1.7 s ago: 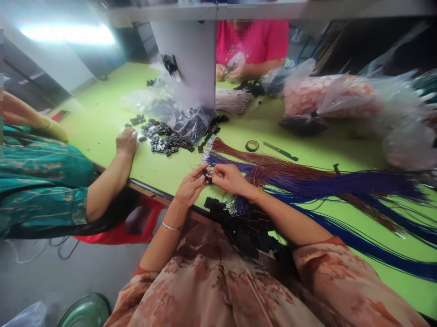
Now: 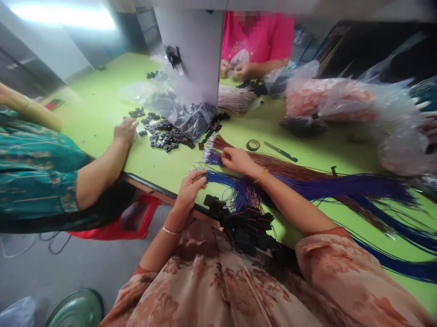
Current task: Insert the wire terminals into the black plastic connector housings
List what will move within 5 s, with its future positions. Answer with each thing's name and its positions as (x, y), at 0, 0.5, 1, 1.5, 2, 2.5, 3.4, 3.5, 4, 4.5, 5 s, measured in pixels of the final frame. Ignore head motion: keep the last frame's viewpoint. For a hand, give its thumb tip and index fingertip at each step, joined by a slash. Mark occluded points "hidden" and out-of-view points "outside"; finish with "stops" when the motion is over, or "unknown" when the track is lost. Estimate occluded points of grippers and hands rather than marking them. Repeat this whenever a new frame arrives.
black plastic connector housing: (205, 178) (205, 177) (207, 173) (210, 169) stops
purple wire with terminal: (221, 156) (217, 153) (216, 148) (214, 149) (218, 167) (219, 167) hidden hidden hidden hidden hidden
brown wire with terminal: hidden hidden hidden hidden hidden hidden (222, 155) (221, 156) (218, 168) stops
left hand: (208, 178)/(207, 172) (209, 178)/(208, 172) (210, 174)/(209, 168) (211, 170)/(209, 164) (212, 168)/(211, 161) (213, 169)/(213, 162) stops
right hand: (223, 159)/(222, 160) (219, 156)/(219, 156) (219, 149)/(218, 150) (217, 151)/(217, 153) (219, 169)/(221, 170) (220, 170)/(222, 171) (223, 158)/(224, 159) (222, 159)/(223, 160) (221, 169)/(222, 173) (221, 170)/(224, 176) (220, 169)/(224, 176)

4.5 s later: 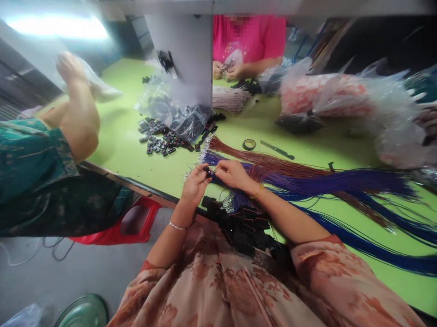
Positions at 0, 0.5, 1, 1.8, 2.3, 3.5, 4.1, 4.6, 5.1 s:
black plastic connector housing: hidden hidden hidden hidden (163, 151) (202, 174) stops
left hand: (208, 172)/(206, 165) (210, 173)/(208, 166) (212, 175)/(210, 169) (195, 168)/(200, 161) (168, 158)/(170, 156) (200, 171)/(201, 165) (205, 173)/(203, 168) (203, 168)/(203, 163) (204, 167)/(206, 164)
right hand: (217, 171)/(220, 177) (216, 170)/(220, 177) (215, 174)/(218, 178) (215, 172)/(216, 173) (216, 177)/(217, 177) (210, 174)/(212, 175) (213, 171)/(212, 172) (213, 174)/(214, 176) (213, 176)/(215, 178)

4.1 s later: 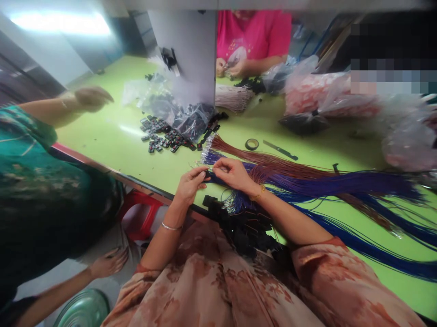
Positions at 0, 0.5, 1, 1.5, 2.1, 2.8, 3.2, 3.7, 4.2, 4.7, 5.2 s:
blue wire with terminal: (212, 170) (213, 173) (213, 174) (212, 175) (212, 175) (218, 179) (219, 179) hidden hidden hidden hidden
purple wire with terminal: hidden hidden hidden hidden hidden (222, 156) (212, 154) (212, 169) (213, 171) (213, 172) hidden
right hand: (215, 171)/(214, 172) (215, 174)/(217, 176) (215, 177)/(217, 178) (213, 177)/(216, 179) (214, 171)/(215, 175) (224, 158)/(224, 159) (214, 155)/(214, 156) (214, 171)/(215, 172) (215, 175)/(216, 174) (213, 175)/(214, 178) (227, 157)/(227, 158)

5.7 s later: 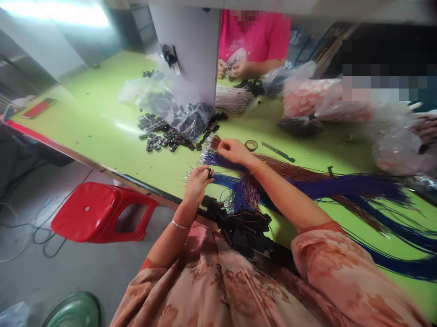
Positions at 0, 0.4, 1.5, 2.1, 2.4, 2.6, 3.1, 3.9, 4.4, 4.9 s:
black plastic connector housing: hidden hidden hidden hidden hidden hidden (173, 149) (186, 171) (193, 174) (196, 172)
brown wire with terminal: (218, 147) (203, 151) (214, 172) (217, 172) hidden hidden hidden hidden hidden hidden
blue wire with terminal: hidden hidden hidden hidden hidden hidden (210, 174) (199, 162) (198, 171) (200, 171)
left hand: (209, 170)/(207, 168) (208, 170)/(206, 168) (211, 171)/(208, 168) (217, 178)/(215, 174) (278, 245)/(285, 234) unknown
right hand: (221, 151)/(219, 153) (203, 151)/(203, 154) (214, 172)/(218, 178) (218, 170)/(220, 176) (213, 176)/(214, 176) (211, 179)/(213, 177) (213, 177)/(213, 177) (201, 165)/(203, 164) (200, 174)/(203, 176) (203, 172)/(206, 176)

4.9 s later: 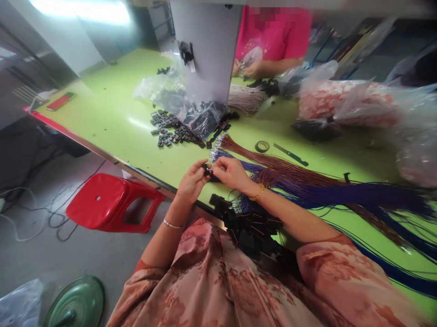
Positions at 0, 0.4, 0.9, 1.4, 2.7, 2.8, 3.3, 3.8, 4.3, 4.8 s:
black plastic connector housing: (207, 169) (207, 170) (210, 172) (219, 175) (216, 171) (216, 171) (218, 172) (220, 171) stops
blue wire with terminal: (211, 168) (211, 169) (214, 170) (229, 179) hidden hidden hidden hidden hidden hidden
purple wire with terminal: hidden hidden hidden (228, 160) (220, 163) (220, 166) (223, 170) (223, 170) (224, 169) hidden
left hand: (205, 169)/(206, 161) (208, 170)/(206, 163) (211, 174)/(210, 168) (223, 181)/(226, 175) (214, 170)/(214, 165) (214, 169)/(213, 165) (216, 170)/(215, 165) (221, 171)/(218, 167) (223, 170)/(219, 166) (225, 169)/(222, 165)
right hand: (213, 169)/(216, 173) (212, 169)/(216, 174) (218, 168)/(219, 172) (230, 163)/(230, 163) (222, 163)/(222, 165) (223, 167)/(224, 168) (225, 173)/(226, 174) (224, 174)/(225, 176) (226, 170)/(226, 172) (238, 147)/(238, 146)

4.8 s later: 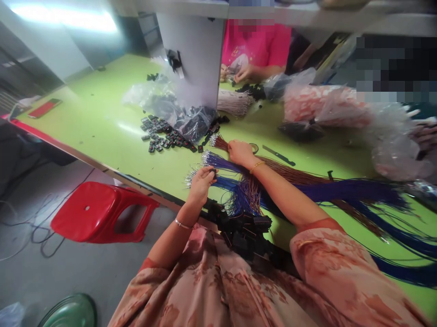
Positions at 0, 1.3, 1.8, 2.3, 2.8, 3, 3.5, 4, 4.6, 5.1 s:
black plastic connector housing: (214, 173) (213, 171) (213, 171) (216, 173) (226, 178) hidden hidden hidden hidden hidden
brown wire with terminal: (227, 147) (215, 154) (218, 167) (218, 169) (227, 169) hidden hidden hidden hidden hidden
left hand: (216, 172)/(213, 169) (213, 170)/(211, 165) (212, 170)/(211, 165) (215, 171)/(213, 167) (230, 181)/(233, 174) (270, 227)/(278, 222) (200, 151)/(205, 146) (195, 157)/(196, 154) (209, 165)/(211, 160) (209, 167)/(213, 163)
right hand: (229, 151)/(229, 150) (217, 156)/(217, 157) (222, 169)/(220, 170) (219, 172)/(218, 172) (225, 167)/(224, 173) (221, 171)/(220, 175) (213, 171)/(214, 171) (214, 166)/(213, 167) (216, 171)/(218, 175) (216, 173)/(220, 176)

